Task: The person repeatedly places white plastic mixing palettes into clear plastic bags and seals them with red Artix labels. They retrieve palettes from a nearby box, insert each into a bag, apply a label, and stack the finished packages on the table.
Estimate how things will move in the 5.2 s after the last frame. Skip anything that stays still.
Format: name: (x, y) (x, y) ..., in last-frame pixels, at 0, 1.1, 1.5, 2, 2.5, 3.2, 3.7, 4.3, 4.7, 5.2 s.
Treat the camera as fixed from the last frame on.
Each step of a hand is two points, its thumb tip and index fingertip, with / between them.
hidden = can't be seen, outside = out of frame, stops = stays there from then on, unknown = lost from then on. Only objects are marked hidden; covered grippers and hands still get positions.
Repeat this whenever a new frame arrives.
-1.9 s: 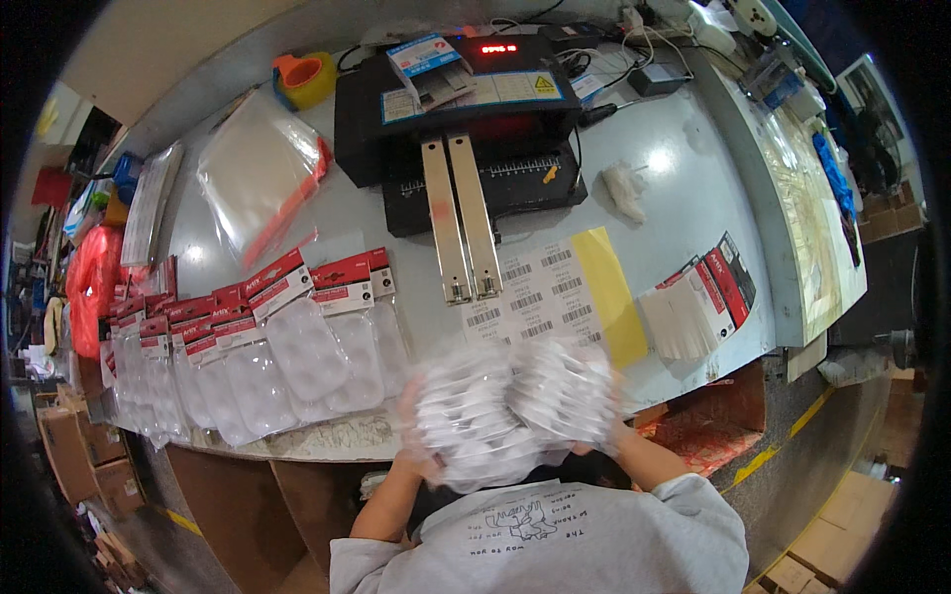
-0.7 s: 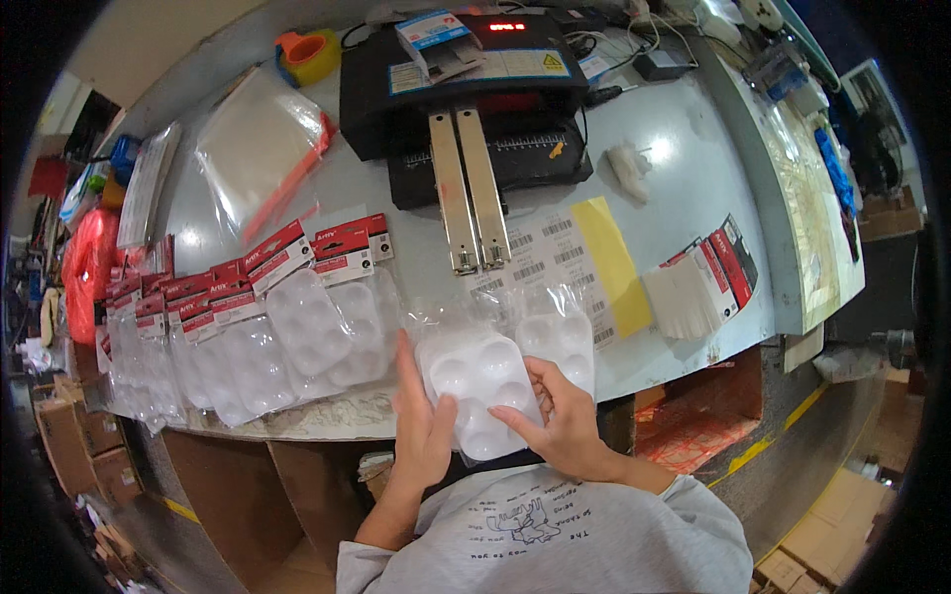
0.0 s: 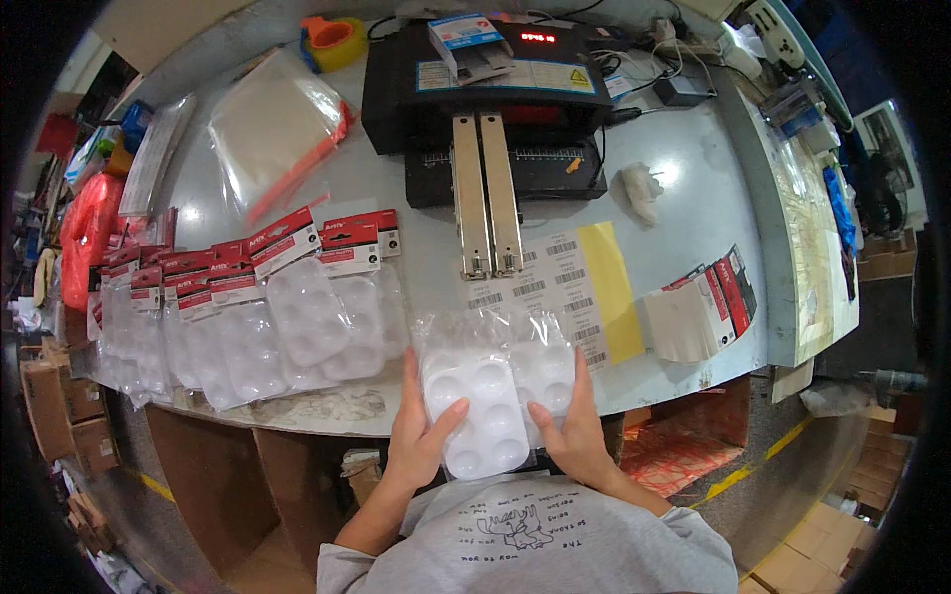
crumpled white cloth: (639, 192) (630, 180) (624, 165) (633, 176) stops
bagged white palette: (475, 416) (475, 415) (475, 415) (475, 415) (479, 413) (495, 422) (480, 408) (490, 396) (478, 380) (491, 365)
red Artix header card: hidden hidden hidden hidden (736, 288) (528, 350) (488, 334) (479, 308) (475, 297) (474, 274)
left hand: (463, 401)/(414, 350) (448, 384)/(419, 352) (432, 368)/(407, 340) (435, 370)/(415, 367) (449, 367)/(429, 365) (487, 382)/(488, 386) (430, 365)/(439, 372) (433, 341)/(440, 361) (432, 326)/(436, 347) (434, 306)/(440, 328)
right hand: (536, 410)/(582, 355) (628, 189)/(637, 167) (632, 170)/(642, 153) (698, 288)/(747, 262) (716, 290)/(749, 282) (515, 352)/(531, 341) (542, 367)/(538, 371) (533, 338)/(533, 358) (530, 317)/(530, 335) (530, 292)/(527, 307)

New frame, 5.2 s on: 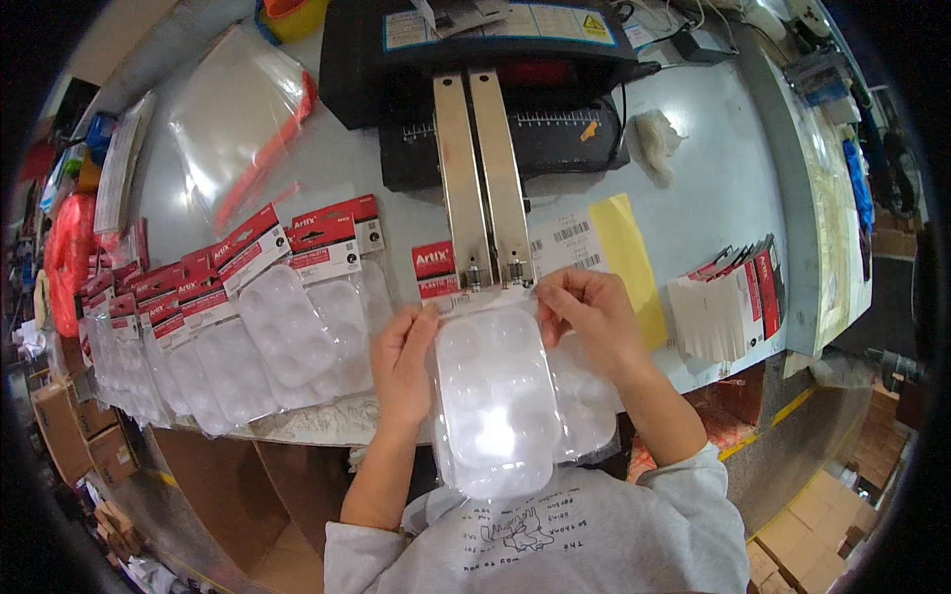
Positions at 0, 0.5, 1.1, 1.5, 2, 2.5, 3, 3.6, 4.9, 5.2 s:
bagged white palette: (496, 398) (486, 389) (331, 323) stops
red Artix header card: (473, 272) (463, 261) (284, 255) stops
bagged white palette: hidden hidden (497, 420) (505, 452) (515, 453) (380, 441) (420, 431) (486, 442) (496, 371) (415, 390)
red Artix header card: hidden hidden (788, 295) (547, 353) (534, 377) (316, 339) (383, 323) (479, 343) (472, 261) (381, 277)
left hand: (428, 308)/(437, 331) (399, 300)/(411, 317) (433, 392)/(417, 397) (461, 406)/(464, 393) (497, 412)/(494, 406) (281, 383)/(312, 387) (325, 363)/(357, 368) (419, 378)/(439, 381) (428, 290)/(437, 318) (329, 309)/(337, 312)
right hand: (540, 288)/(536, 305) (601, 268)/(609, 252) (752, 289)/(784, 268) (518, 396)/(558, 321) (519, 397)/(554, 363) (509, 388)/(511, 345) (516, 354)/(532, 333) (551, 377)/(548, 373) (542, 287)/(536, 299) (701, 270)/(724, 228)

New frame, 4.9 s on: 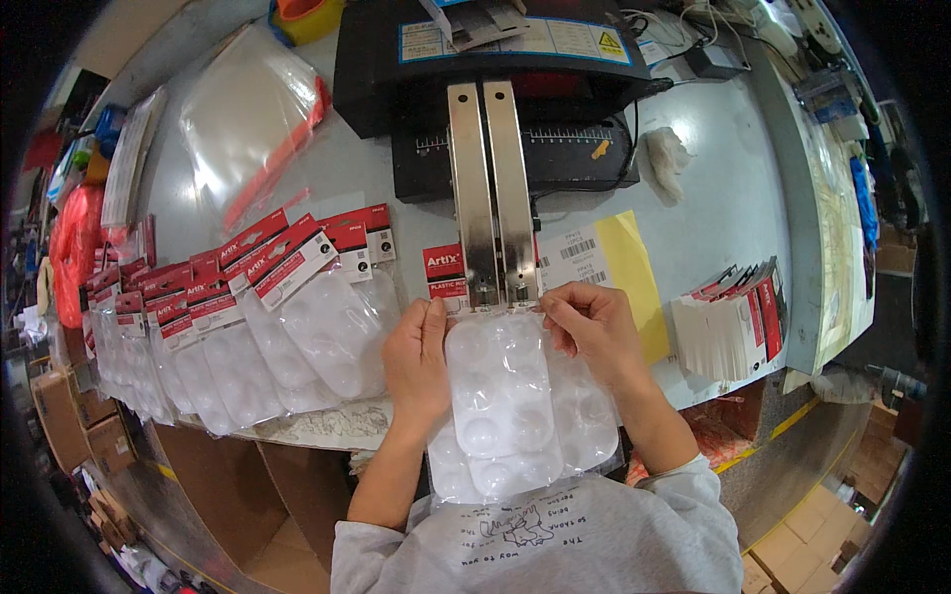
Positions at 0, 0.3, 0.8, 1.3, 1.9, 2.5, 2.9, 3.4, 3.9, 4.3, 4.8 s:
bagged white palette: (499, 383) (418, 400) (322, 397) stops
red Artix header card: (480, 275) (389, 287) (258, 322) (258, 322) (258, 322) (258, 322) (258, 322) (258, 322) hidden hidden hidden
bagged white palette: hidden (506, 425) (504, 428) (514, 457) (484, 450) (485, 450) (493, 384) (494, 380) (273, 383) stops
red Artix header card: hidden hidden (774, 336) (554, 380) (486, 359) (488, 356) (480, 272) (477, 267) (248, 300) stops
bagged white palette: hidden hidden hidden hidden hidden hidden hidden hidden (468, 438) (503, 458) (513, 466)
red Artix header card: hidden hidden hidden hidden hidden hidden hidden hidden (772, 317) (645, 406) (545, 394)
left hand: (436, 302)/(443, 330) (337, 317)/(344, 320) (436, 406)/(418, 410) (492, 411)/(501, 398) (428, 393)/(444, 393) (426, 392)/(436, 396) (433, 305)/(440, 321) (430, 301)/(441, 317) (347, 399)/(310, 391) (456, 422)/(464, 423) (496, 415)/(497, 412)
right hand: (547, 303)/(541, 314) (705, 291)/(729, 251) (754, 321)/(784, 301) (543, 381)/(552, 355) (567, 374)/(564, 367) (557, 396)/(553, 407) (544, 301)/(540, 315) (541, 298)/(537, 305) (743, 325)/(776, 286) (647, 389)/(657, 333) (536, 403)/(543, 376)

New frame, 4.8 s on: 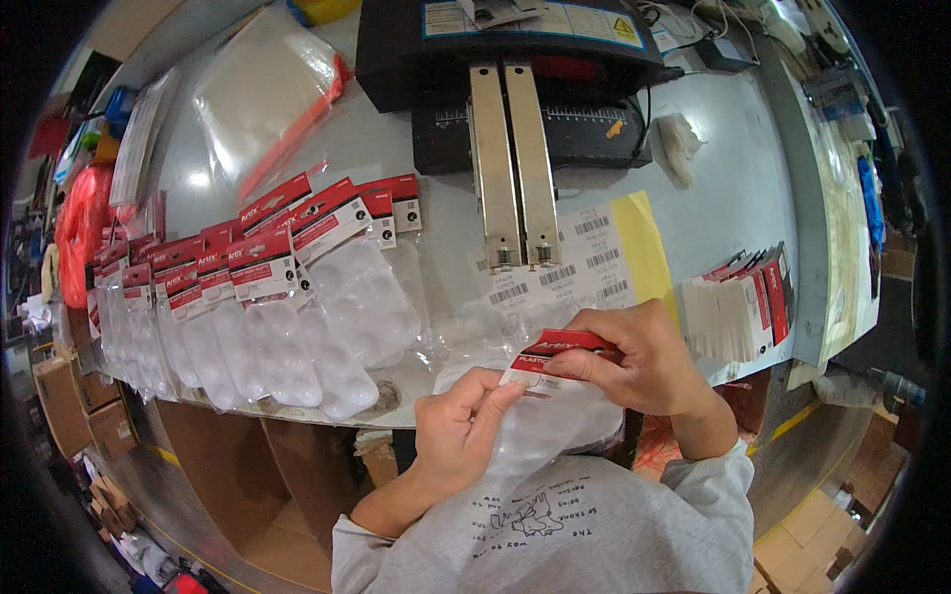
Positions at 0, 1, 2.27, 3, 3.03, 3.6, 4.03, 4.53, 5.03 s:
bagged white palette: (528, 438) (511, 349) (300, 374) stops
red Artix header card: (562, 364) (493, 244) (266, 290) stops
bagged white palette: hidden hidden (512, 433) (533, 434) (534, 433) (501, 423) (508, 350) (276, 396) (276, 396)
red Artix header card: hidden hidden (814, 318) (566, 365) (568, 362) (503, 326) (493, 245) (227, 319) (227, 319)
left hand: (512, 385)/(513, 383) (454, 271)/(457, 294) (488, 381)/(505, 363) (512, 384)/(516, 387) (506, 382)/(510, 385) (448, 353)/(458, 361) (451, 271)/(456, 291) (287, 350)/(259, 332) (538, 361)/(521, 361)
right hand: (554, 370)/(561, 344) (562, 262)/(555, 276) (770, 284)/(785, 266) (568, 380)/(576, 353) (570, 377)/(580, 350) (574, 353)/(570, 373) (558, 270)/(548, 283) (750, 309)/(789, 268) (746, 319)/(771, 284)

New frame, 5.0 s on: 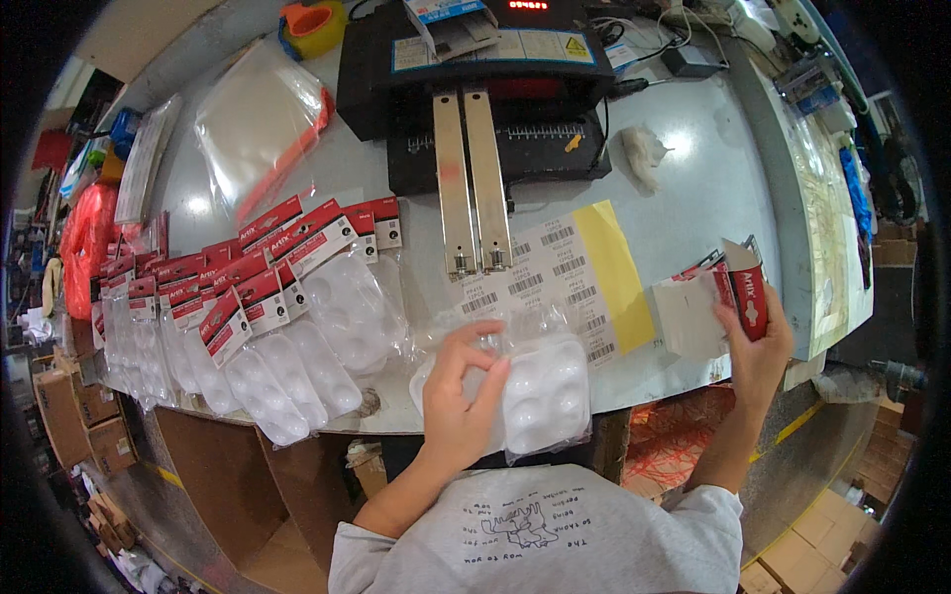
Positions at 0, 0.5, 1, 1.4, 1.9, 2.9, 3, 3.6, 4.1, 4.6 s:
bagged white palette: (544, 391) (499, 425) (501, 431) (497, 434) (478, 424) (465, 365) (383, 377) (231, 353) stops
red Artix header card: (746, 293) (549, 373) (548, 354) (537, 357) (477, 336) (465, 268) (366, 281) (210, 277) stops
bagged white palette: hidden hidden hidden hidden hidden hidden (465, 403) (464, 403) (489, 434) (489, 422)
red Artix header card: hidden hidden hidden hidden hidden hidden hidden (760, 280) (519, 351) (518, 354)
left hand: (505, 362)/(490, 362) (453, 382)/(446, 390) (480, 383)/(478, 374) (469, 378)/(472, 376) (426, 355)/(435, 368) (410, 290)/(407, 306) (308, 311)/(324, 328) (424, 381)/(397, 381) (462, 399)/(470, 390) (455, 380)/(458, 385)
right hand: (716, 313)/(742, 278) (543, 391)/(552, 365) (539, 369)/(549, 337) (536, 363)/(543, 334) (544, 359)/(540, 371) (618, 266)/(623, 248) (706, 268)/(735, 237) (732, 291)/(758, 265) (509, 372)/(519, 335) (527, 344)/(537, 322)

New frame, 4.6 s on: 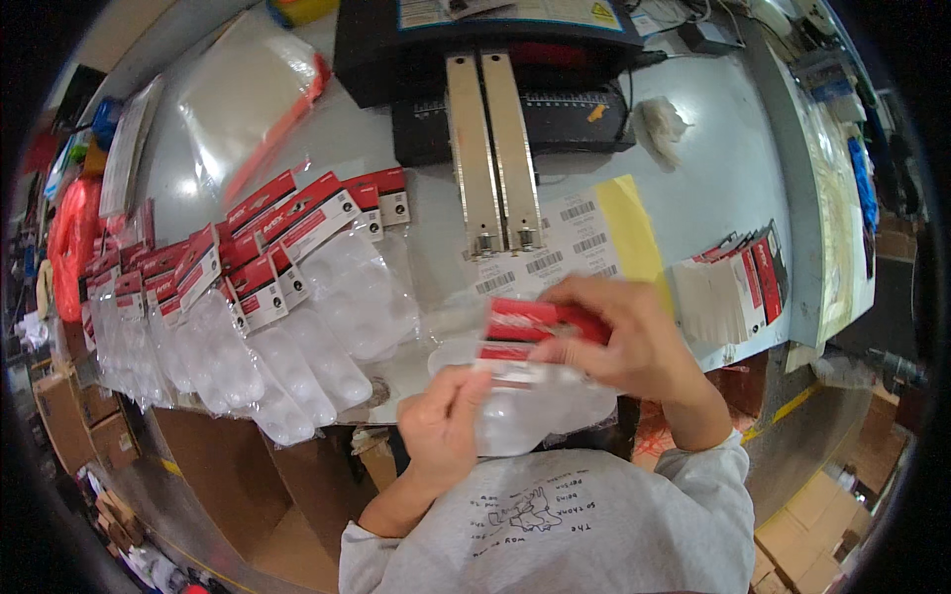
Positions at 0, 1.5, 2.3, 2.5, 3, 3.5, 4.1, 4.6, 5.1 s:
bagged white palette: (513, 416) (245, 367) (192, 310) stops
red Artix header card: (541, 342) (195, 283) (178, 236) stops
bagged white palette: hidden (480, 387) (480, 387) (480, 387) (480, 391) (520, 420) (501, 408) (501, 381) (511, 382)
red Artix header card: hidden hidden (764, 259) (765, 259) (782, 278) (545, 337) (500, 314) (489, 288) (491, 285)
left hand: (474, 371)/(476, 375) (184, 331)/(193, 331) (333, 394)/(270, 340) (440, 389)/(385, 360) (432, 360)/(419, 358) (491, 373)/(494, 368) (444, 355)/(454, 355) (442, 316)/(453, 330) (441, 321)/(454, 337)
right hand: (553, 332)/(563, 307) (771, 253)/(785, 242) (748, 269)/(779, 229) (744, 269)/(772, 231) (750, 282)/(774, 252) (530, 356)/(544, 326) (564, 347)/(562, 354) (553, 304)/(549, 326) (563, 306)/(553, 316)

